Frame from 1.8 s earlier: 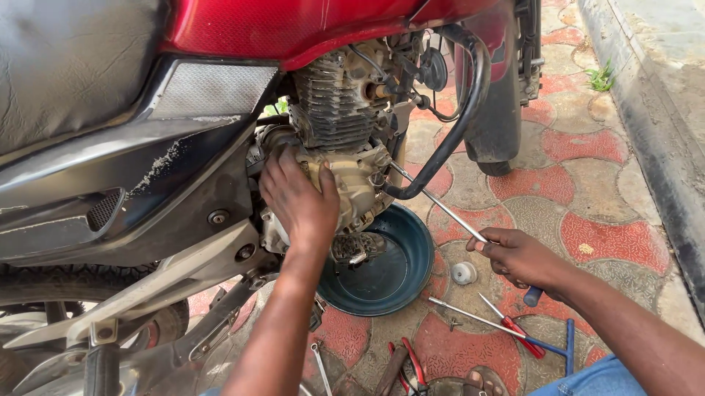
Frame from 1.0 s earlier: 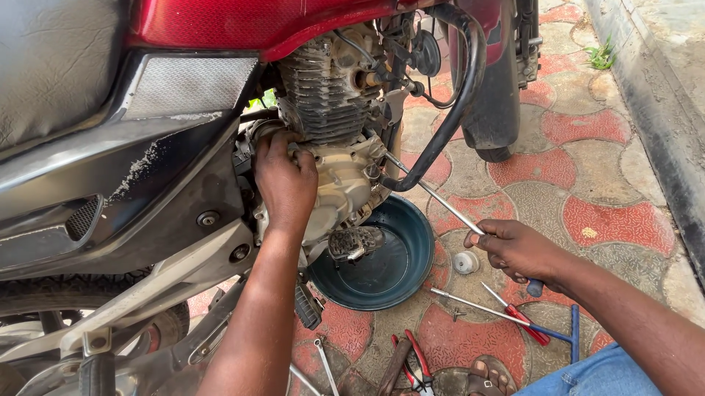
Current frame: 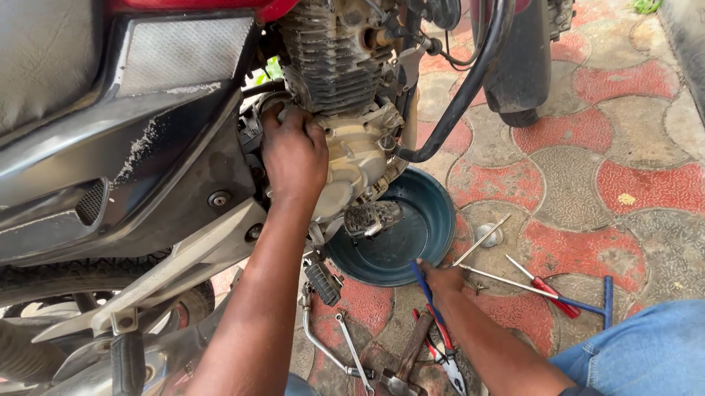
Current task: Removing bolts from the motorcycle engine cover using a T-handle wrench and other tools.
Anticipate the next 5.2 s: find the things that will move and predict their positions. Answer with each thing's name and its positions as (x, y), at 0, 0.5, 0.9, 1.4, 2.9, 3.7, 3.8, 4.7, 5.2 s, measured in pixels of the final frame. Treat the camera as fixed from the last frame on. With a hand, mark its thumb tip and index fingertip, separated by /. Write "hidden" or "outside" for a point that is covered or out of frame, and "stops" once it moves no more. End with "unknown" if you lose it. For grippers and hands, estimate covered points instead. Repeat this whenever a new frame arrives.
large blue T-handle wrench: (458, 261) (443, 243) (431, 264) (431, 266) (424, 282) (417, 286) (415, 287) (411, 280) (414, 297)
teal plastic basin: (391, 228) (379, 228) (380, 225) (382, 227) (392, 226) (387, 228) (387, 227) (374, 223) (367, 237)
left hand: (309, 124)/(306, 117) (310, 127)/(308, 121) (309, 128)/(312, 121) (311, 130)/(311, 116) (314, 126)/(313, 126) (310, 127)/(308, 126) (310, 126)/(307, 125) (393, 297)/(389, 299) (320, 270)/(327, 263)
right hand: (419, 264)/(435, 271) (413, 252)/(425, 256) (410, 250)/(412, 251) (410, 253)/(420, 256) (409, 263)/(409, 270) (409, 262)/(409, 272) (406, 264)/(408, 274) (395, 250)/(398, 260) (398, 261)/(402, 279)

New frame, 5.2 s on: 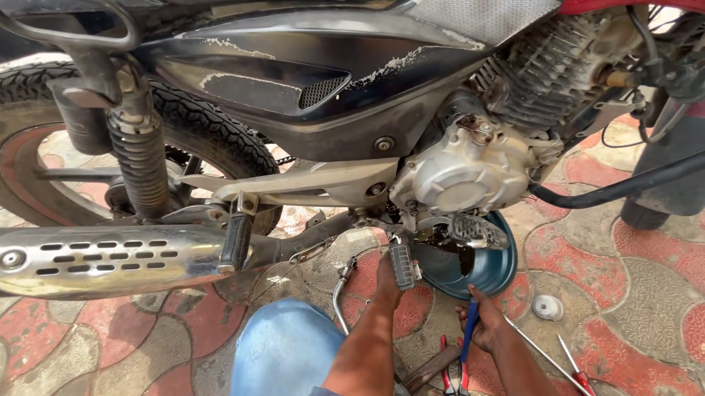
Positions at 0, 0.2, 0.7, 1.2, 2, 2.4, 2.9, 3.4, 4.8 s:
large blue T-handle wrench: (470, 324) (478, 327) (492, 319) (528, 307) (545, 293) (545, 289) (594, 273) outside (534, 268)
teal plastic basin: (460, 249) (461, 250) (453, 243) (476, 246) (482, 254) (480, 251) (484, 248) (464, 246) (464, 246)
left hand: (399, 254)/(406, 251) (389, 246)/(408, 250) (385, 244)/(397, 248) (399, 260)/(395, 256) (401, 260)/(396, 257) (405, 258)/(398, 258) (412, 247)/(402, 250) (399, 241)/(395, 244) (342, 212)/(341, 211)
right hand: (472, 285)/(466, 302) (488, 285)/(475, 301) (490, 284)/(489, 295) (528, 293)/(519, 298) (538, 282)/(534, 286) (540, 281)/(535, 285) (638, 268)/(597, 269) outside (576, 333)/(577, 304)

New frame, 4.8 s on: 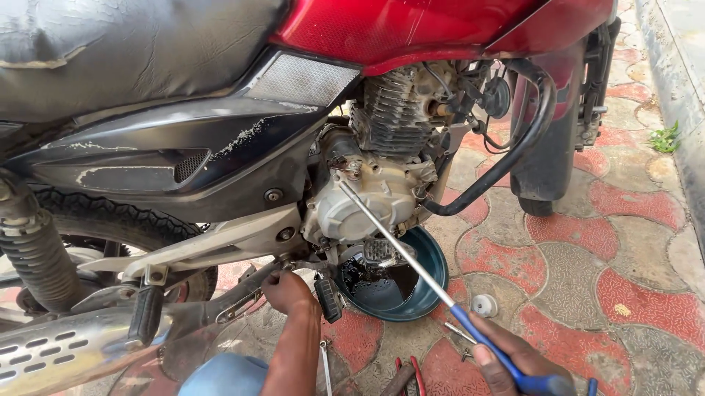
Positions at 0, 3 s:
large blue T-handle wrench: (441, 294) (406, 304)
left hand: (283, 275)/(283, 274) (368, 227)/(385, 237)

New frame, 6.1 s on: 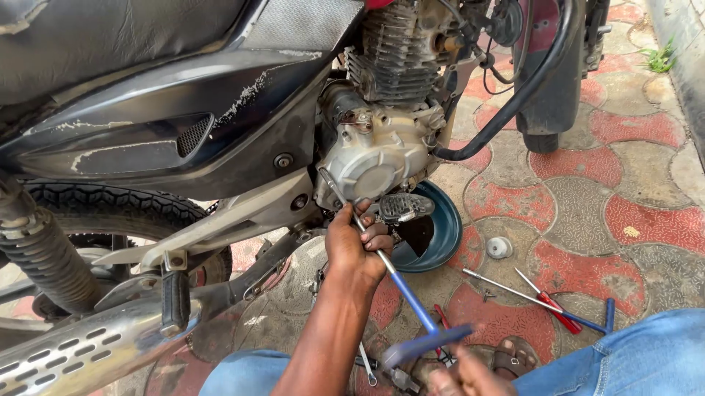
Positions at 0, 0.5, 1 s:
large blue T-handle wrench: (389, 266) (395, 271) (398, 288)
left hand: (346, 201)/(364, 201) (350, 202)/(365, 204) (346, 218)/(362, 223)

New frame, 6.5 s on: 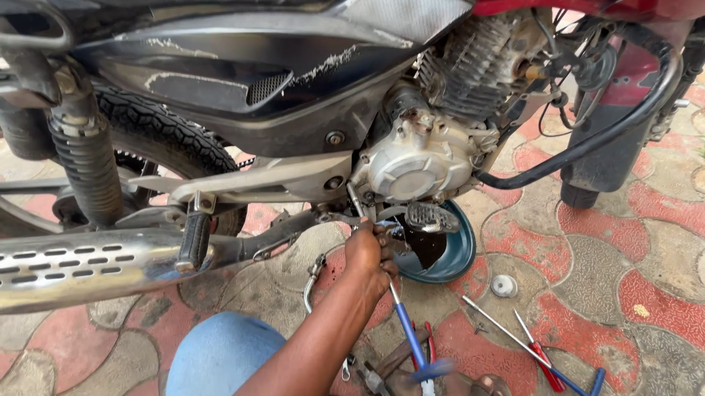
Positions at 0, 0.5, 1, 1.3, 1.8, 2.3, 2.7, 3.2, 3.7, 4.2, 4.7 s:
large blue T-handle wrench: (394, 297) (400, 303) (414, 317) (438, 315) (532, 269) (635, 327) (580, 254) (596, 255) (577, 249) (561, 259) (562, 262)
left hand: (364, 221)/(378, 233) (365, 221)/(377, 232) (385, 228)/(399, 240) (418, 218)/(434, 227) (536, 234)/(534, 218) (596, 269)/(595, 273) (571, 237)/(567, 216) (581, 241)/(580, 221) (571, 223)/(582, 224) (559, 217)/(572, 230) (568, 210)/(570, 221)

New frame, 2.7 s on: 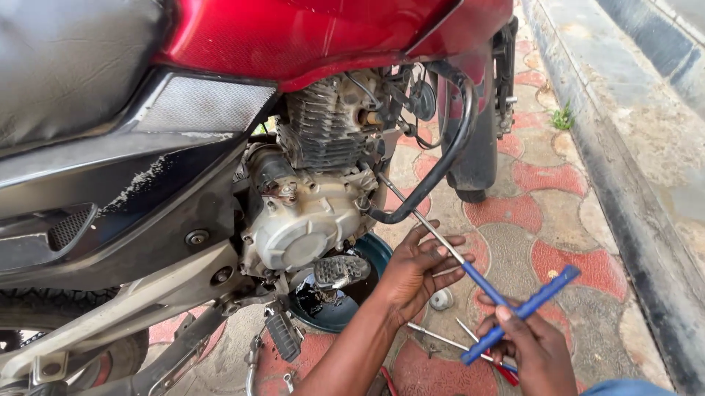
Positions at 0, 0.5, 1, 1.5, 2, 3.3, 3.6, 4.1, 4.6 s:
left hand: (442, 248)/(437, 224) (451, 250)/(448, 226) (440, 232)/(453, 226) (435, 225)/(448, 234) (438, 216)/(444, 226) (434, 204)/(434, 219) (429, 201)/(429, 218) (422, 205)/(425, 214) (425, 251)/(437, 252)
right hand: (507, 308)/(487, 302) (530, 295)/(503, 295) (507, 300)/(485, 289) (540, 326)/(531, 312) (521, 362)/(505, 347) (546, 331)/(550, 295) (535, 334)/(533, 304) (519, 310)/(513, 286) (506, 314)/(508, 311)

